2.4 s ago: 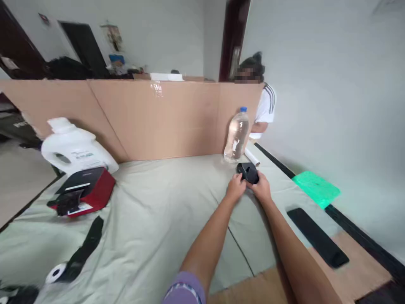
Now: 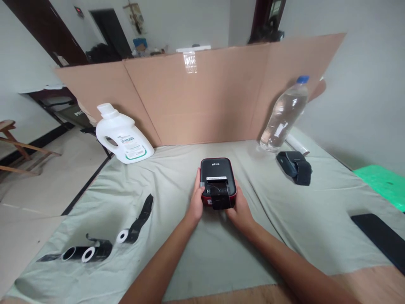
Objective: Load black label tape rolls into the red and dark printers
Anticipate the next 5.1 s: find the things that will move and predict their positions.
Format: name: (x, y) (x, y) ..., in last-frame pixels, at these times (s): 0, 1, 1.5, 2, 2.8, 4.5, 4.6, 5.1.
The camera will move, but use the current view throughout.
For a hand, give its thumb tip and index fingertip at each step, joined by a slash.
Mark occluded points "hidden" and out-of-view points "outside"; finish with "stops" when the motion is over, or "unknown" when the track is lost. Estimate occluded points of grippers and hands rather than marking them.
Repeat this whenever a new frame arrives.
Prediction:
red and black label printer: (218, 182) (215, 181) (219, 184) (220, 184) (214, 186) hidden (206, 191) (206, 191)
black label tape roll: hidden (215, 179) (214, 180) (174, 188) (100, 230) (103, 245) stops
black label tape roll: (97, 251) (97, 251) (97, 251) (97, 251) hidden (71, 266) (77, 258) (198, 178)
left hand: (204, 185)/(199, 168) (203, 186)/(201, 169) (214, 180)/(218, 179) (174, 187)/(175, 185) (106, 229)/(98, 223) (90, 255)/(81, 254) (94, 248)/(87, 248) (206, 184)/(201, 172)

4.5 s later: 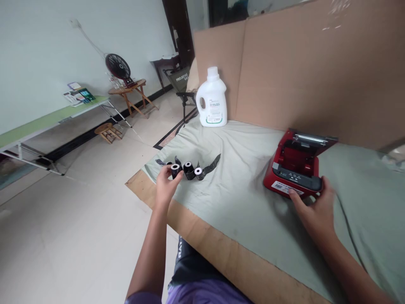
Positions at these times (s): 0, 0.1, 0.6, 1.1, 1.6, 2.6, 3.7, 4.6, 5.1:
black label tape roll: (175, 171) (182, 166) (300, 153) (319, 148) (312, 158) (293, 152) (299, 149) (301, 149) (304, 153)
left hand: (183, 171)/(178, 168) (190, 167)/(185, 165) (304, 162)/(300, 149) (322, 182)/(310, 191) (301, 169)/(278, 177) (293, 156)/(287, 148) (296, 151)/(289, 149) (295, 152)/(288, 147) (299, 161)/(292, 146)

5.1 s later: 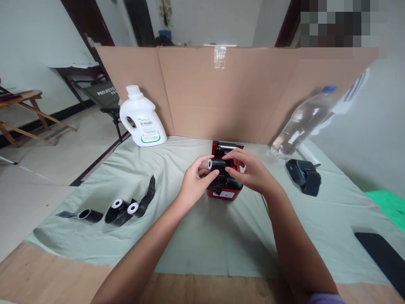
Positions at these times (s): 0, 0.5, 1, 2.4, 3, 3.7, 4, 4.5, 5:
red and black label printer: (225, 182) (225, 182) (225, 182) (226, 177) (226, 174) (226, 176) (208, 166) (147, 148) (143, 152)
black label tape roll: (218, 165) (229, 169) (227, 172) (226, 175) hidden hidden hidden hidden hidden
left hand: (219, 170)/(214, 157) (233, 192)/(223, 169) (219, 188)/(227, 180) (214, 197)/(221, 193) (214, 169)/(212, 163) (213, 174)/(215, 168) (195, 169)/(200, 163) (132, 147)/(136, 149) (127, 145)/(131, 143)
right hand: (229, 167)/(222, 162) (235, 166)/(229, 165) (231, 168)/(225, 166) (241, 156)/(242, 160) (240, 172)/(240, 161) (238, 186)/(236, 171) (210, 184)/(216, 161) (149, 160)/(154, 146) (173, 159)/(171, 154)

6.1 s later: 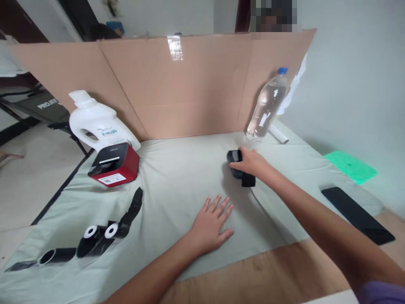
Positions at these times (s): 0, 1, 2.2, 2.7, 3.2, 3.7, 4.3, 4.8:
small dark label printer: (240, 166) (207, 179) (207, 180) (208, 179) (208, 179) (208, 176) (208, 176) (205, 174)
black label tape roll: hidden hidden hidden hidden hidden (208, 171) (205, 163) (95, 243)
left hand: (235, 232)/(235, 207) (197, 187)/(200, 185) (192, 193)/(197, 185) (192, 190)/(191, 184) (196, 183)/(196, 177) (198, 160)/(198, 157) (202, 164)/(206, 160) (104, 237)/(105, 232)
right hand: (232, 163)/(241, 154) (218, 173)/(216, 167) (216, 178)/(214, 170) (217, 176)/(215, 170) (202, 191)/(217, 162) (208, 185)/(217, 163) (218, 176)/(221, 164) (222, 173)/(221, 165)

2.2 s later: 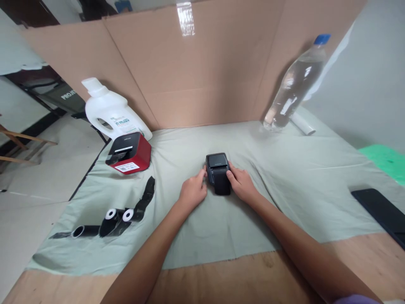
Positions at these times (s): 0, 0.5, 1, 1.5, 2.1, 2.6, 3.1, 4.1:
black label tape roll: hidden hidden hidden (218, 164) (216, 155) (112, 227) (63, 245) (92, 239)
left hand: (202, 185)/(207, 177) (202, 182)/(201, 176) (206, 176)/(206, 169) (208, 151)/(208, 148) (213, 156)/(217, 152) (119, 222)/(121, 217) (72, 243)/(60, 243) (137, 217)/(129, 219)
right hand: (227, 171)/(225, 162) (228, 170)/(226, 162) (212, 184)/(228, 154) (219, 178)/(229, 155) (230, 169)/(233, 156) (234, 166)/(232, 158) (233, 166)/(232, 158) unknown

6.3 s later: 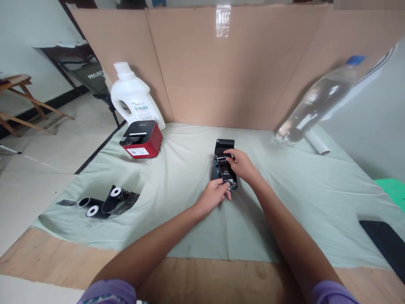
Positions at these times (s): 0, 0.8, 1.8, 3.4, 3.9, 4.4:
small dark label printer: (223, 168) (224, 169) (224, 169) (333, 168) (290, 158) (290, 158)
left hand: (233, 181)/(228, 188) (229, 186)/(226, 191) (216, 164)/(211, 174) (311, 163)/(299, 153) (122, 127)/(122, 122) (132, 136)/(135, 128)
right hand: (229, 158)/(222, 154) (228, 154)/(228, 146) (228, 161)/(228, 152) unknown

